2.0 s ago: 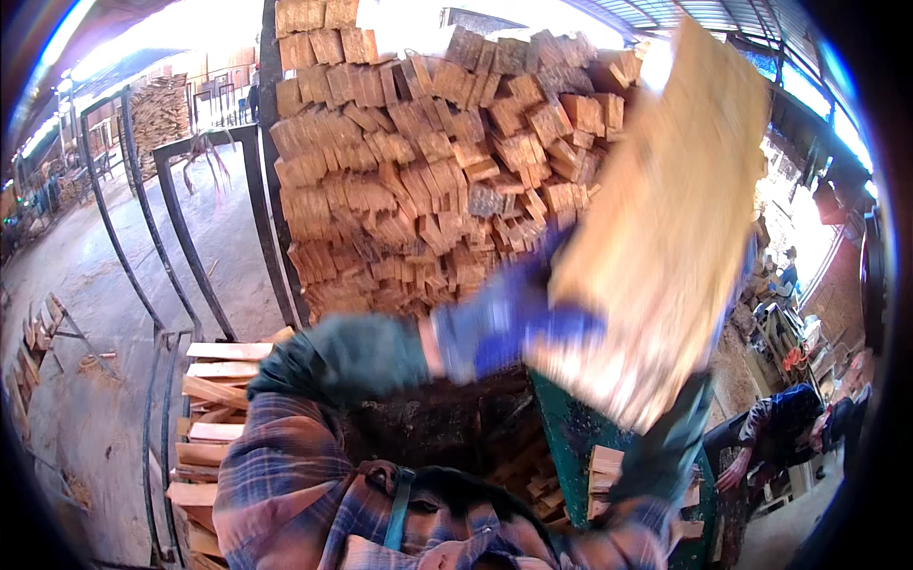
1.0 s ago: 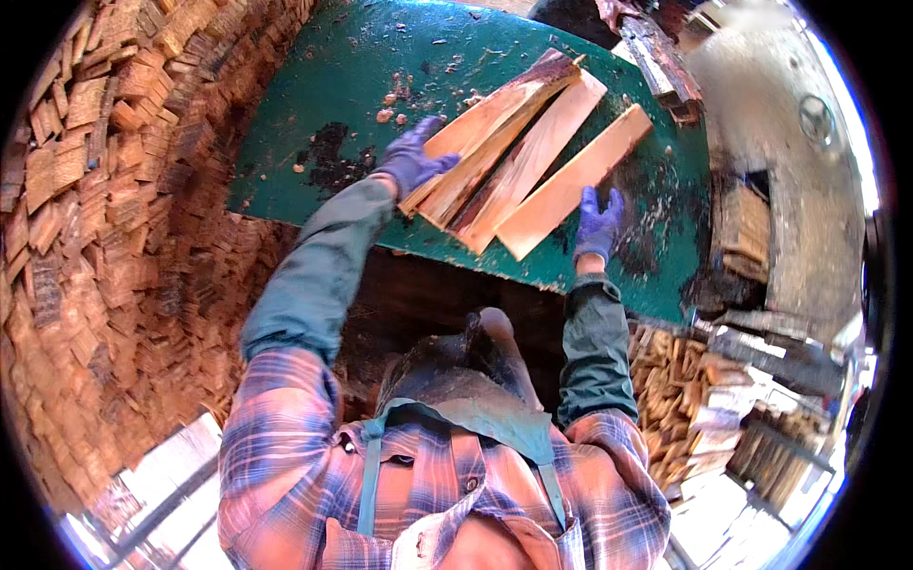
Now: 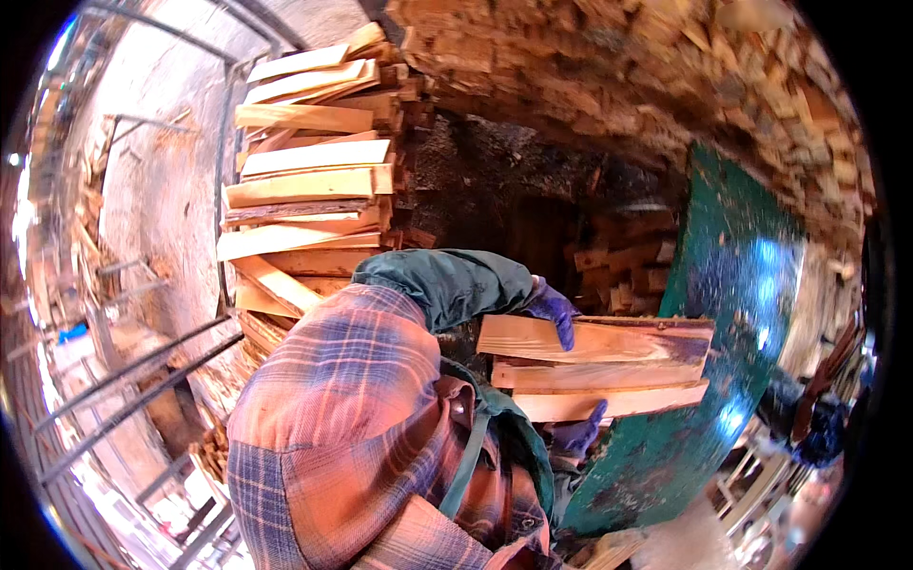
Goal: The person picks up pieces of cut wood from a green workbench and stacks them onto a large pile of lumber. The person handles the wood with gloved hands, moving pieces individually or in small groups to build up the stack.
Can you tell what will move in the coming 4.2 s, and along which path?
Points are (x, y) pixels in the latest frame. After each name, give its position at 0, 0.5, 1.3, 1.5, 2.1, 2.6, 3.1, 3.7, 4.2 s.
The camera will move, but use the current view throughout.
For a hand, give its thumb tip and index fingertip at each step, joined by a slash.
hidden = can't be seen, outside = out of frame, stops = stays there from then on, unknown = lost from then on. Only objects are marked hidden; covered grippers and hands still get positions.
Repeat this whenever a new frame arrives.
bunch of loose bark-streaked slats: (596, 368) (400, 223) hidden hidden hidden hidden hidden hidden hidden
bundle of rough sawn boards: (636, 557) (636, 557) (636, 557) (636, 557) (631, 537) (632, 507) (663, 434) (663, 434) (655, 446)
thin curved wood offcut: hidden hidden hidden (653, 554) (653, 543) (668, 506) (719, 412) (776, 326) (776, 326)
dark bark-covered slab: hidden hidden hidden outside (592, 559) (601, 518) (648, 495) (675, 478) (746, 370)
single pale wood slat: hidden hidden hidden hidden hidden (623, 562) (687, 524) (687, 524) (671, 492)
left hand: (565, 347)/(580, 344) (342, 279)/(353, 249) (576, 307)/(581, 314) (648, 421)/(649, 417) (678, 494)/(689, 500) (681, 449)/(686, 459) (694, 371)/(704, 365) (689, 368)/(697, 364) (624, 451)/(648, 428)
right hand: (599, 403)/(589, 385) (443, 259)/(435, 254) (580, 397)/(579, 377) (567, 513)/(577, 501) (602, 539)/(599, 528) (633, 484)/(618, 470) (612, 482)/(591, 491) (656, 494)/(646, 491) (616, 472)/(626, 486)

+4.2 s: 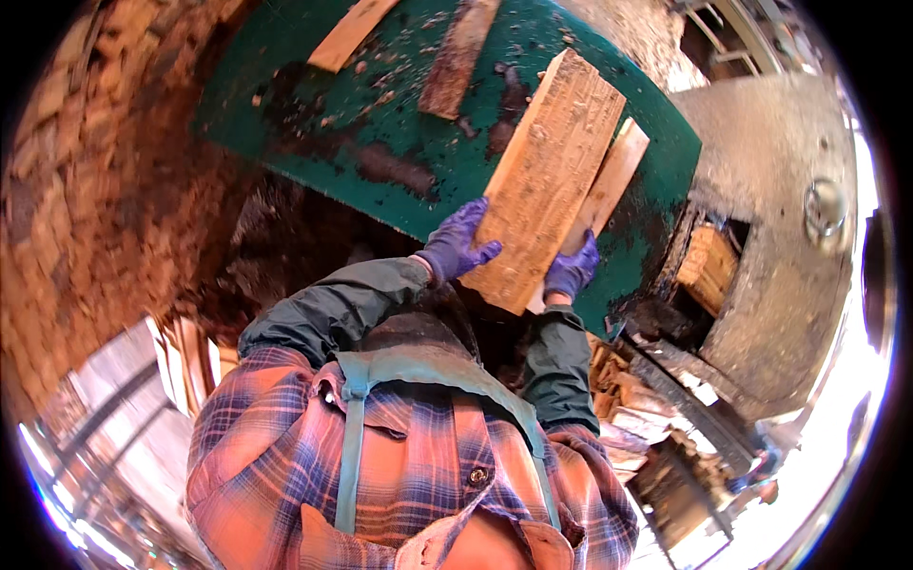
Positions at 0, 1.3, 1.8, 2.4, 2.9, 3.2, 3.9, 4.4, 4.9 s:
bundle of rough sawn boards: (545, 180) (486, 165) hidden hidden hidden hidden hidden hidden hidden
single pale wood slat: (606, 185) hidden hidden hidden (185, 436) (149, 385) hidden hidden hidden
bundle of knotty boards: (706, 268) (706, 268) (706, 268) (706, 268) (706, 268) (706, 268) (706, 268) (606, 197) (490, 188)
narrow bark-edged offcut: hidden hidden hidden hidden hidden hidden (652, 258) (628, 241) (542, 222)
left hand: (496, 242)/(485, 200) (417, 258)/(391, 217) unknown
right hand: (559, 241)/(591, 231) (533, 224)/(491, 190) unknown

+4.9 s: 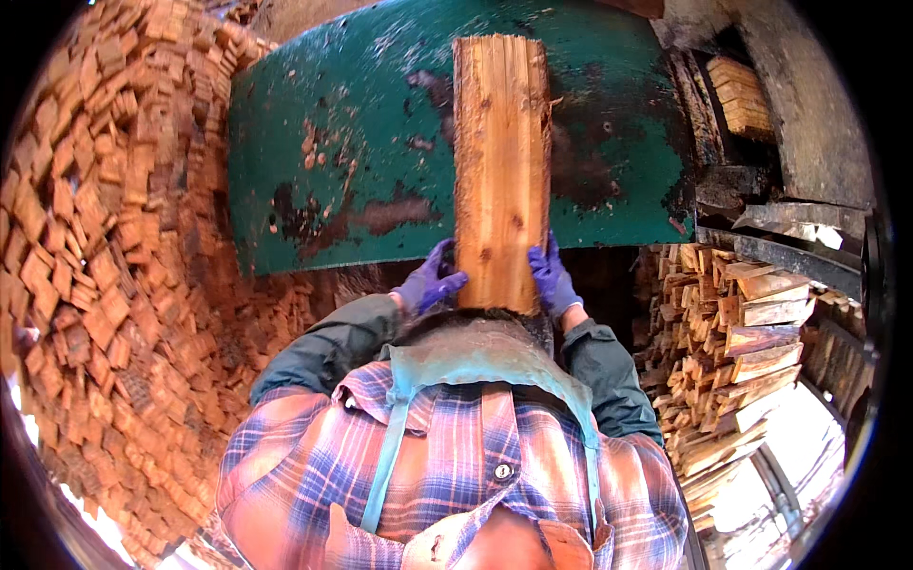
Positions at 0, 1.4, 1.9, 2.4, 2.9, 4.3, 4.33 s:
bundle of knotty boards: (501, 171) (526, 195) (461, 187) (248, 317) hidden hidden hidden
narrow bark-edged offcut: (545, 171) (756, 378) hidden hidden hidden hidden hidden
bundle of golden sawn boards: (742, 97) (742, 97) (742, 97) (742, 97) hidden (673, 117) (668, 113)
left hand: (465, 278)/(454, 243) (477, 291)/(486, 286) (520, 280)/(498, 246) (429, 263)/(390, 207) (79, 416)/(39, 366) (603, 74)/(590, 46) (613, 59)/(599, 30)
right hand: (529, 250)/(548, 230) (719, 366)/(732, 382) (570, 253)/(550, 248) (455, 158)/(425, 162) unknown

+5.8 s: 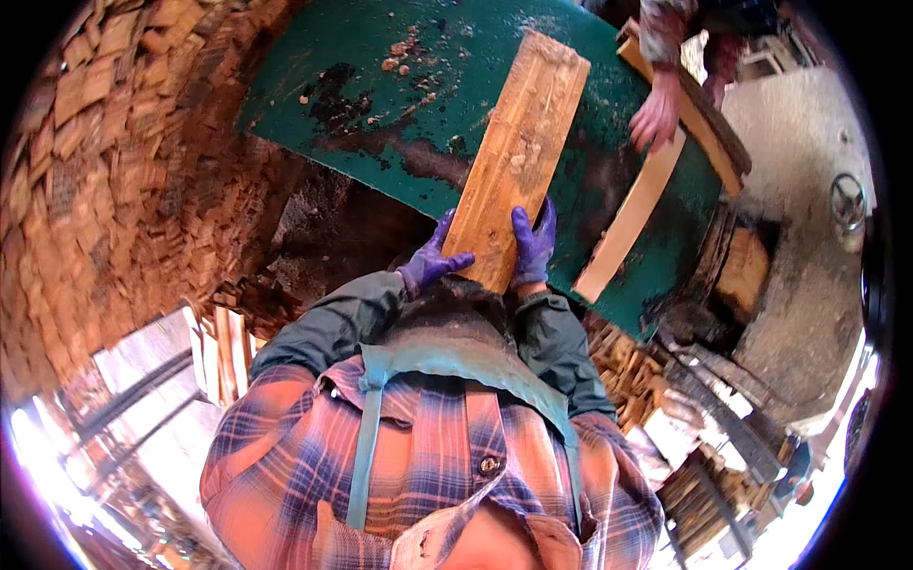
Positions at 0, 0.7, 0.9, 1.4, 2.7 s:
bundle of golden sawn boards: (518, 160) (70, 110) hidden hidden hidden
wide bundle of sawn boards: (742, 271) hidden hidden hidden (776, 289)
left hand: (471, 256)/(459, 212) (303, 245)/(220, 204) unknown
right hand: (520, 212)/(537, 196) (346, 72)/(324, 58) unknown

